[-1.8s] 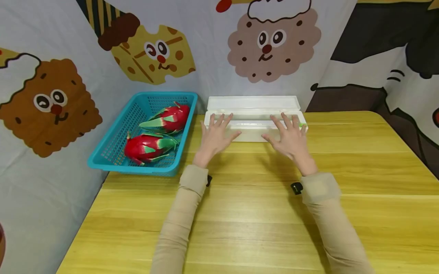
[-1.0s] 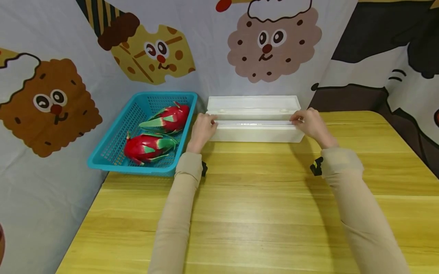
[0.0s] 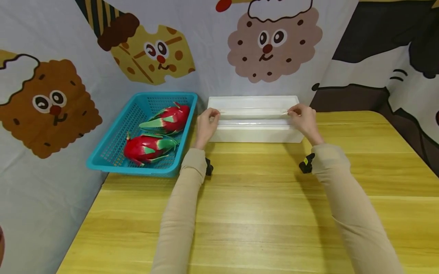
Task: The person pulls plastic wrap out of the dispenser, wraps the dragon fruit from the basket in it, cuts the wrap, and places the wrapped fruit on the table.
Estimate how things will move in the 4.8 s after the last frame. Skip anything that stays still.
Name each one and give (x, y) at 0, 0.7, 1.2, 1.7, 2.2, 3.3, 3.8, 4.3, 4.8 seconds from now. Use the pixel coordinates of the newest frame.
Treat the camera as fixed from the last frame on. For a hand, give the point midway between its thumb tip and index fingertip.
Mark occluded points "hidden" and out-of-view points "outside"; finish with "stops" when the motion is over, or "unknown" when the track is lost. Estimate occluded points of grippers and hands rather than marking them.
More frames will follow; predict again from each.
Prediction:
clear plastic wrap sheet: (254, 119) (255, 116) (256, 113) (256, 110) (256, 107) (257, 99) (257, 96) (257, 92) (258, 89)
left hand: (220, 113) (219, 107) (217, 101) (216, 95) (215, 90) (213, 75) (212, 68) (210, 61) (208, 53)
right hand: (291, 111) (295, 105) (298, 98) (301, 92) (305, 86) (311, 70) (313, 63) (316, 54) (321, 45)

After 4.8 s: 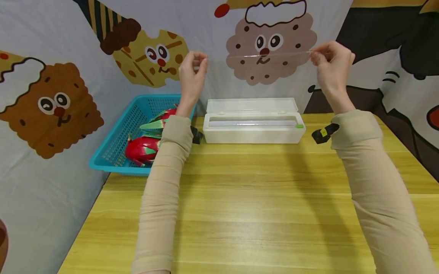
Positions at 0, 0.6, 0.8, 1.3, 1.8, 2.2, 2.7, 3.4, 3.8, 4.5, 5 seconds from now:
clear plastic wrap sheet: (256, 90) (257, 85) (257, 83) (258, 79) (258, 76) (259, 73) (260, 73) (264, 101) (262, 140) (261, 170) (257, 173)
left hand: (208, 56) (204, 48) (204, 44) (201, 37) (199, 31) (198, 25) (195, 24) (189, 85) (189, 153) (202, 209) (207, 218)
right hand: (315, 49) (321, 38) (323, 34) (329, 24) (333, 17) (338, 10) (345, 3) (364, 72) (356, 152) (337, 208) (320, 218)

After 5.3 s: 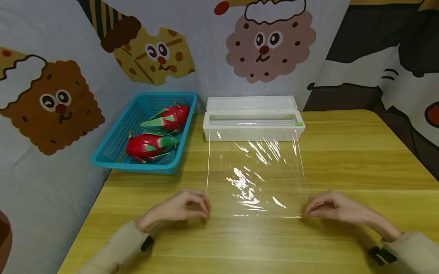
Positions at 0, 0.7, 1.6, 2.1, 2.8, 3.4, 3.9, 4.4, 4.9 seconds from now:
red dragon fruit: (150, 146) (150, 146) (150, 146) (150, 146) (150, 146) (149, 145) (150, 145) (150, 142) (152, 137)
left hand: (208, 218) (212, 213) (213, 211) (211, 209) (171, 145) (154, 139) (154, 144) (156, 142) (155, 137)
right hand: (312, 217) (306, 217) (299, 212) stops

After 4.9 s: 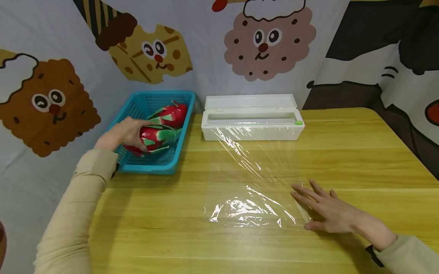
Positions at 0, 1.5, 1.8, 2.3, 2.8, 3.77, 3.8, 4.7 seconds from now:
red dragon fruit: (149, 138) (195, 130) (216, 137) (246, 156) (255, 170) (253, 167) stops
left hand: (152, 137) (195, 131) (217, 138) (246, 156) (257, 171) (260, 175) (259, 175) (212, 216)

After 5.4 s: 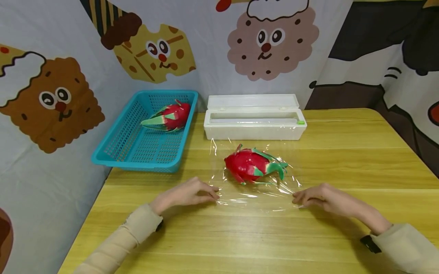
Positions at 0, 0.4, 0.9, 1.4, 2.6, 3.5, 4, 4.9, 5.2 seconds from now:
red dragon fruit: (252, 165) (252, 165) (252, 165) (252, 165) (254, 147) (255, 145) (251, 141) stops
clear plastic wrap sheet: (256, 174) (256, 161) (255, 157) (254, 156) (256, 145) stops
left hand: (217, 202) (217, 176) (227, 156) (230, 156) (243, 147) (240, 135) (257, 125) (298, 122) (300, 127)
right hand: (305, 208) (303, 177) (291, 160) (285, 163) (271, 153) (273, 149) (290, 128) (299, 122) (300, 122)

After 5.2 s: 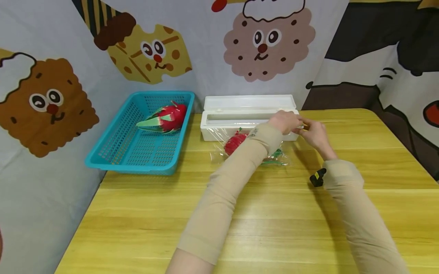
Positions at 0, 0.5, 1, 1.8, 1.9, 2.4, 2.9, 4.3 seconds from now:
red dragon fruit: (240, 144) (240, 144) (240, 144) (240, 144) (240, 144) (240, 144) (240, 144) (252, 148)
clear plastic wrap sheet: (230, 143) (230, 143) (230, 143) (230, 143) (230, 143) (230, 143) (230, 143) (254, 147)
green cutter slider: (298, 123) (298, 123) (299, 124) (240, 125) (231, 124) (221, 124) hidden (205, 123)
left hand: (297, 127) (299, 129) (300, 128) (241, 123) (234, 125) (222, 127) (215, 126) (232, 144)
right hand: (298, 123) (299, 124) (299, 124) (298, 123) (298, 123) (298, 123) (299, 122) (284, 156)

